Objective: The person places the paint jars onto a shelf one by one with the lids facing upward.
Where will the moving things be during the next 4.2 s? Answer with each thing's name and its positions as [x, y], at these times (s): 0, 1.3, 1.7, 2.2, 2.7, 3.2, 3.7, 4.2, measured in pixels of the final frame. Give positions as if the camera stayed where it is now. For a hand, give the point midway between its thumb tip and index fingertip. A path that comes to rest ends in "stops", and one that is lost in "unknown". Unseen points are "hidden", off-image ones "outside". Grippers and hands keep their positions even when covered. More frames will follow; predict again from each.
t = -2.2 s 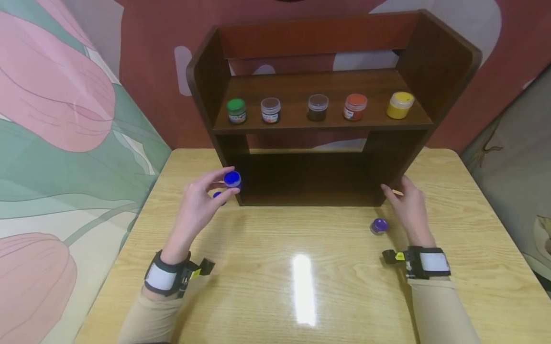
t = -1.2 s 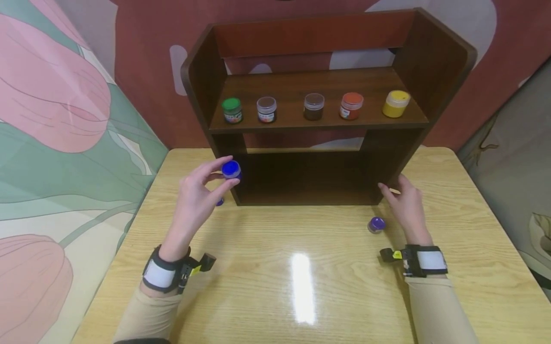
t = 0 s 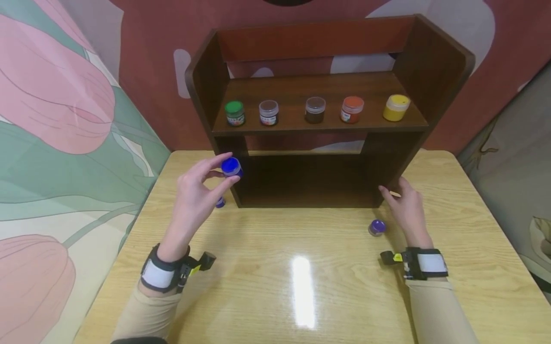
dark blue paint jar: [231, 167] [226, 150] [227, 144] [229, 140] [227, 133] [226, 121] [227, 109] [232, 98]
left hand: [237, 167] [231, 147] [232, 142] [234, 136] [231, 128] [231, 117] [233, 104] [238, 93]

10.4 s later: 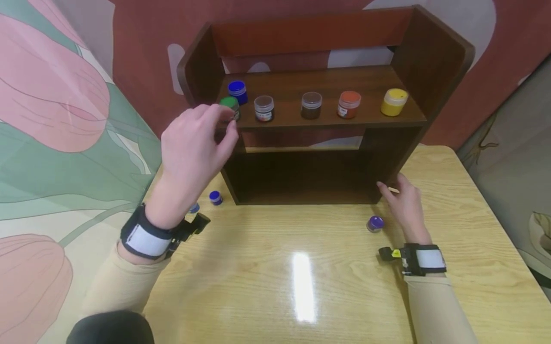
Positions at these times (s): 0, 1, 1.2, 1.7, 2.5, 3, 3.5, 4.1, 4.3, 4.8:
dark blue paint jar: [215, 198] [215, 198] [215, 198] [215, 198] [216, 197] [216, 196] [215, 195] [211, 191] [209, 187] [206, 184]
left hand: [234, 115] [218, 172] [218, 175] [220, 188] [224, 197] [221, 197] [220, 196] [217, 190] [215, 186] [211, 183]

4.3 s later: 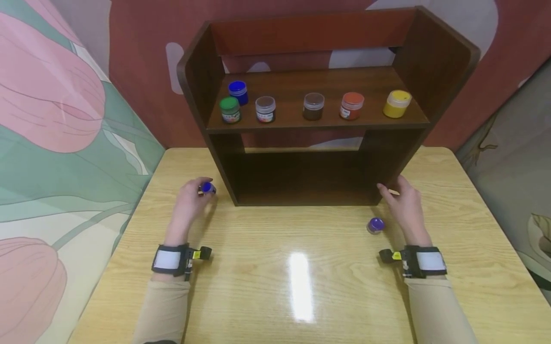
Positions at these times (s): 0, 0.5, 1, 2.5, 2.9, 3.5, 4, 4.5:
dark blue paint jar: [208, 188] [205, 186] [204, 187] [211, 186] [219, 187] [230, 180] [237, 172] [240, 163]
left hand: [213, 187] [209, 184] [208, 186] [217, 186] [226, 187] [236, 180] [243, 170] [246, 162]

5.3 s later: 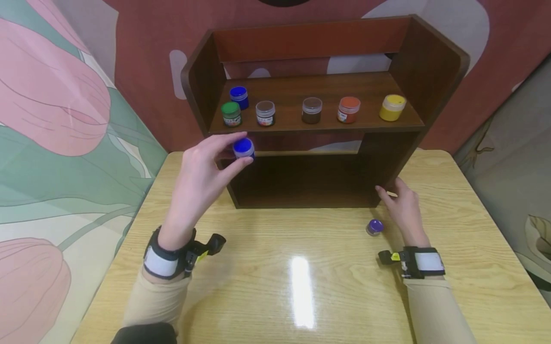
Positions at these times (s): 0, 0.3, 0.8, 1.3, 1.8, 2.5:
dark blue paint jar: [244, 149] [247, 141] [250, 126] [252, 110] [257, 94] [263, 82]
left hand: [251, 147] [254, 139] [258, 123] [260, 107] [264, 90] [270, 75]

